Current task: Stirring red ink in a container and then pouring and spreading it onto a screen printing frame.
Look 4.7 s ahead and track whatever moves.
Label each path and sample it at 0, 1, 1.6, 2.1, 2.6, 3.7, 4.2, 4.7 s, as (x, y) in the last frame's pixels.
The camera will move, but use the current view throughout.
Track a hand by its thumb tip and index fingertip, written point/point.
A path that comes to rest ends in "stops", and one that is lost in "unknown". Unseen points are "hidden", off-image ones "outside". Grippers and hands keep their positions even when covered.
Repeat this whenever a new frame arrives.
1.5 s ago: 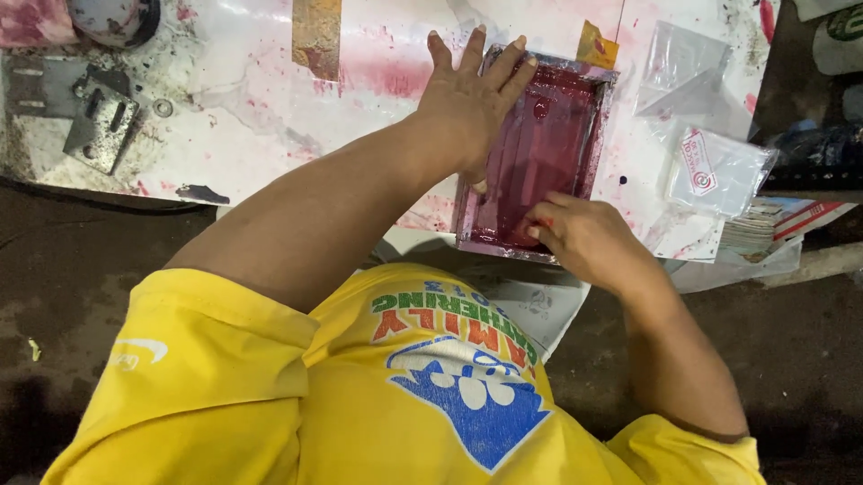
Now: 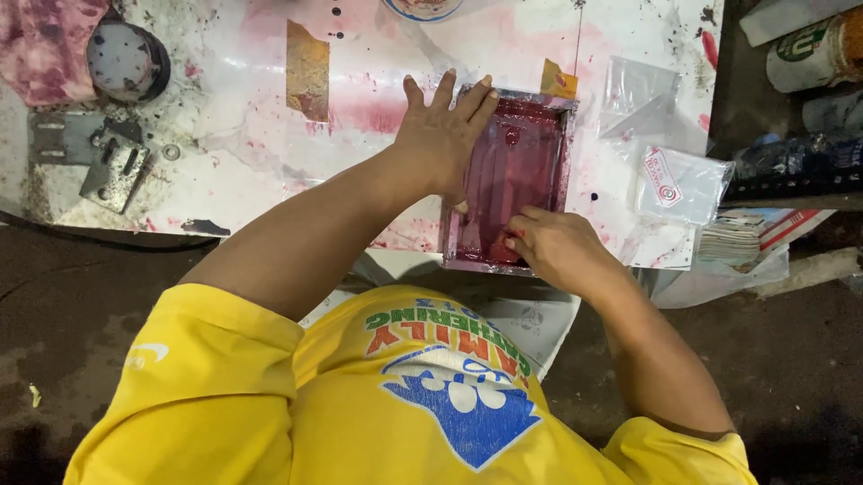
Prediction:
left hand: (464, 214)/(495, 96) (464, 218)/(499, 100) (465, 217)/(497, 99) (461, 218)/(500, 99) (389, 162)/(381, 109) (369, 223)/(343, 187) (361, 226)/(330, 185) (363, 228)/(326, 180)
right hand: (512, 238)/(520, 242) (509, 241)/(515, 238) (507, 240)/(510, 235) (507, 247)/(508, 240) (509, 264)/(506, 246) (525, 285)/(537, 262) (563, 280)/(571, 258) (560, 276)/(566, 255)

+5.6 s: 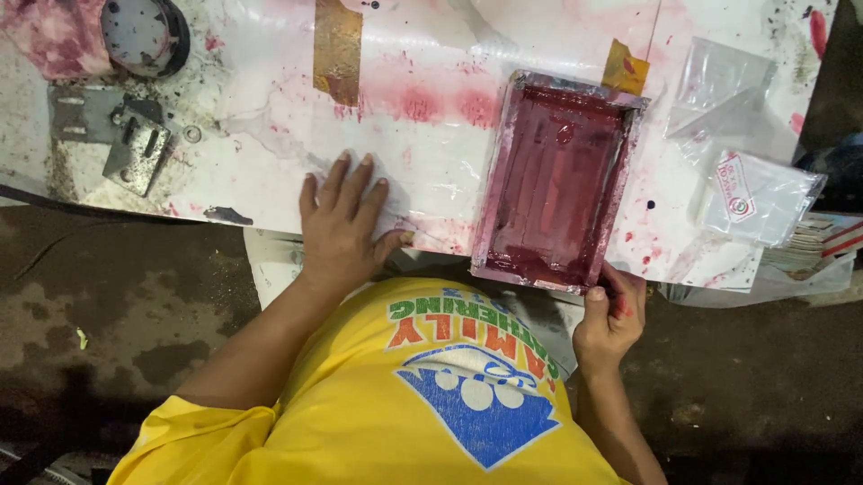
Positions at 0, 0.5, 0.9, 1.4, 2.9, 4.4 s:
left hand: (416, 233)/(386, 183) (394, 221)/(360, 178) (482, 277)/(469, 205) (486, 287)/(481, 213) stops

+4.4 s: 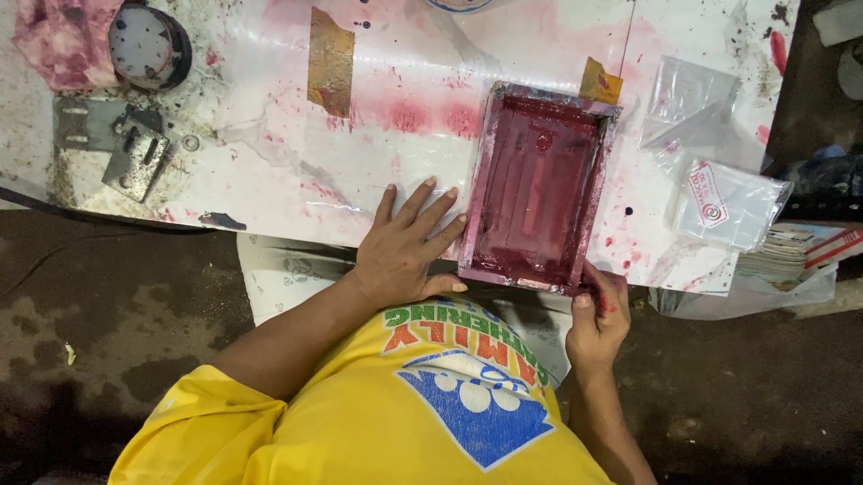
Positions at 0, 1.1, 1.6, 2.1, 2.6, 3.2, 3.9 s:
small red ink-covered squeegee: (520, 264) (520, 264) (526, 267) (531, 253) (561, 176) (557, 131) (559, 149)
left hand: (469, 294)/(467, 218) (493, 282)/(492, 183) (493, 279)/(489, 173) stops
right hand: (582, 292)/(587, 264) (521, 284)/(526, 265) (530, 276)/(525, 270) (530, 260)/(537, 252) (565, 173)/(567, 163) (557, 132)/(565, 129) (557, 154)/(574, 153)

